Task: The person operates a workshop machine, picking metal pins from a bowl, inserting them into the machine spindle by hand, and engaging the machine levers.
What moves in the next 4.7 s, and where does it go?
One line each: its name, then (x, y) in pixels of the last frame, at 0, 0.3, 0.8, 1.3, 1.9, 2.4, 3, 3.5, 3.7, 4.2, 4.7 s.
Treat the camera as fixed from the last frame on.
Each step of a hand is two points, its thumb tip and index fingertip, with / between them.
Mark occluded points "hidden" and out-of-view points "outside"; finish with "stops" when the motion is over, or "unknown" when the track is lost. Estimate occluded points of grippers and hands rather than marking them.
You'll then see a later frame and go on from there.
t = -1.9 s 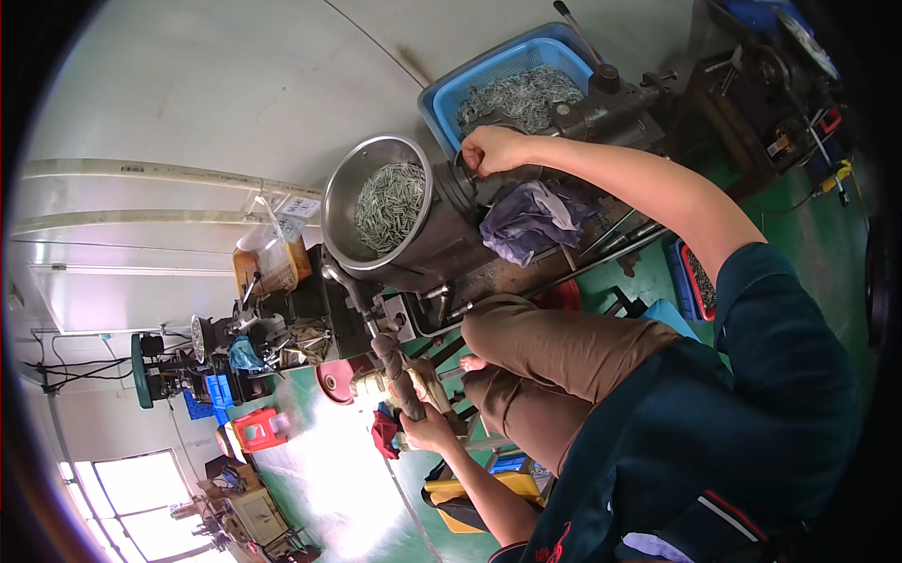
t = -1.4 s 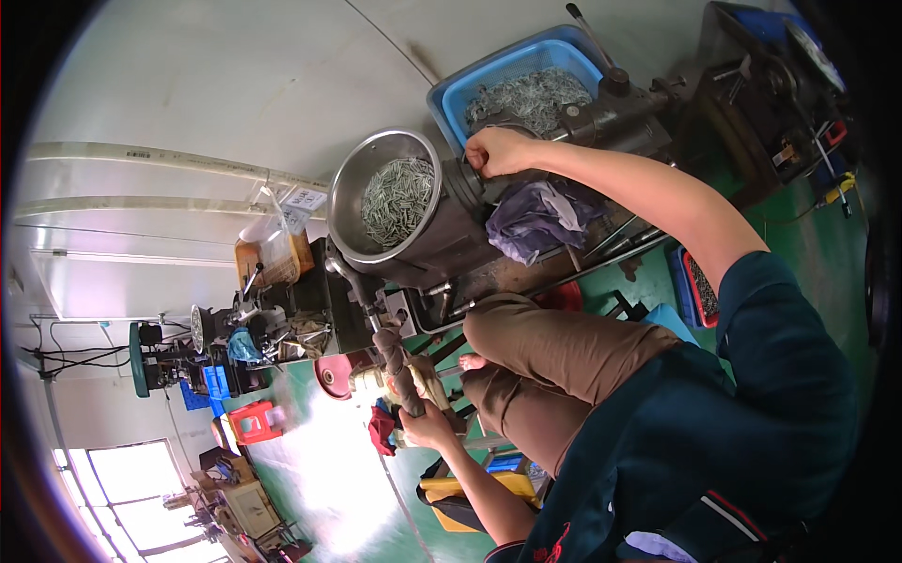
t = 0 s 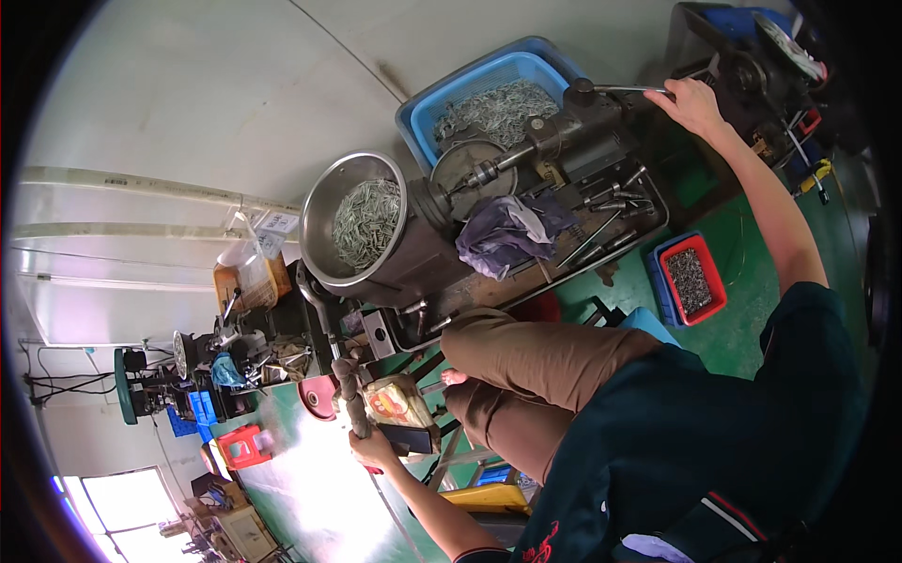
long lever with cloth-wrapped handle: (345, 374) (346, 374) (346, 374) (345, 375) (363, 372) stops
metal lever with black knob: (634, 89) (635, 90) (632, 92) (563, 44) stops
small metal pin: hidden hidden hidden hidden hidden hidden hidden hidden hidden (427, 139) (449, 155)
left hand: (367, 422)/(360, 430) (368, 423)/(359, 429) (370, 425)/(358, 429) (365, 424)/(361, 432) (392, 421)/(385, 429) (404, 416)/(399, 427) stops
right hand: (650, 93)/(681, 101) (651, 93)/(681, 103) (648, 95)/(678, 105) (518, 100)/(519, 89) (462, 193)/(458, 189) (467, 170)/(464, 163) (367, 194)/(371, 189) (359, 199)/(367, 195) (369, 196)/(369, 191) (438, 142)/(439, 135) (465, 155)/(456, 149)

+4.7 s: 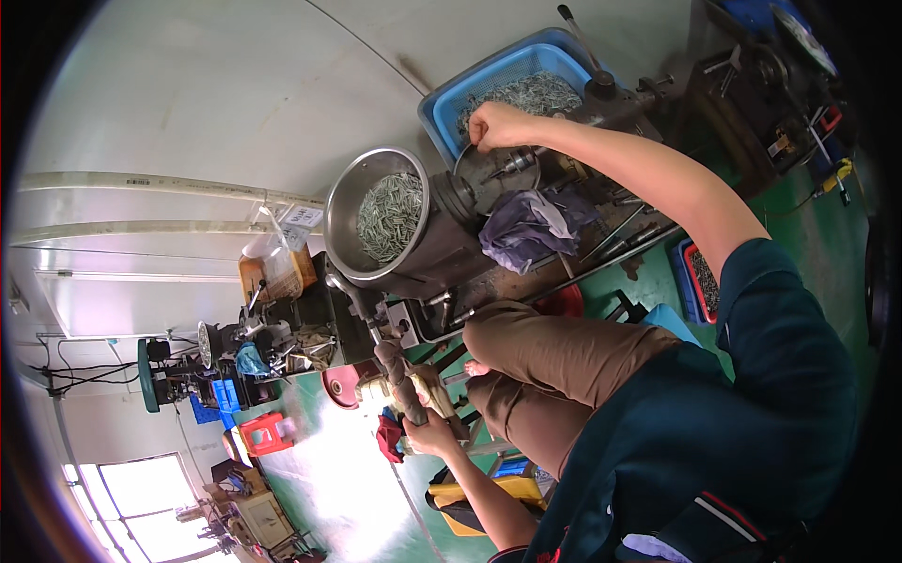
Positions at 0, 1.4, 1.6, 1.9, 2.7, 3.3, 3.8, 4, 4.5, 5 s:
small metal pin: (471, 149) (469, 179) stops
right hand: (486, 149)/(477, 143) (482, 186)/(473, 177) (479, 186)/(471, 177) unknown

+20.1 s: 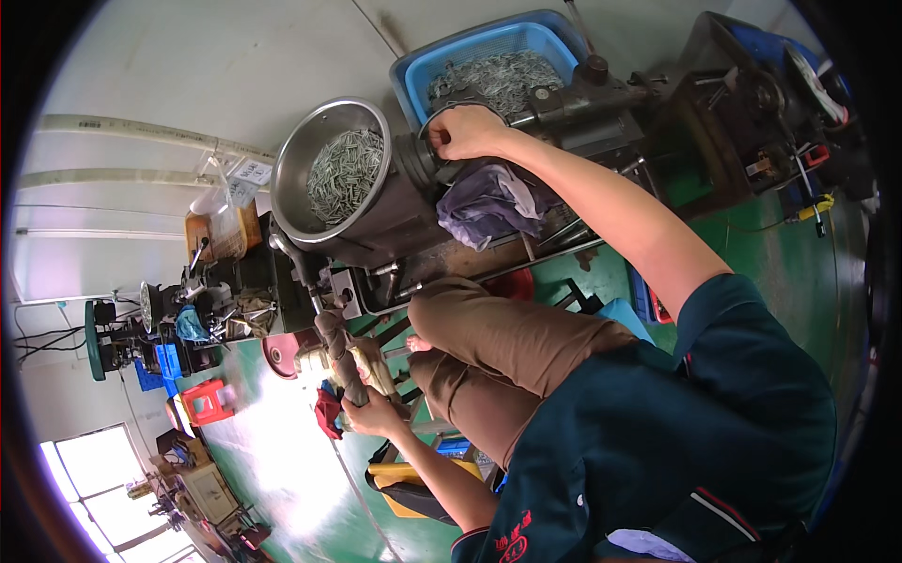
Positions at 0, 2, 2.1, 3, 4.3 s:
long lever with cloth-wrapped handle: (333, 334) (335, 336) (334, 336) (333, 338) (314, 343)
small metal pin: (435, 149) (436, 123) (434, 127) (435, 153) (446, 141)
left hand: (364, 387)/(354, 398) (363, 386)/(353, 396) (363, 387)/(353, 397) (362, 388)/(355, 399) (329, 394)/(319, 398)
right hand: (450, 150)/(446, 146) (442, 121)/(442, 116) (445, 129)/(443, 124) (449, 153)/(441, 152) (451, 137)/(451, 130)

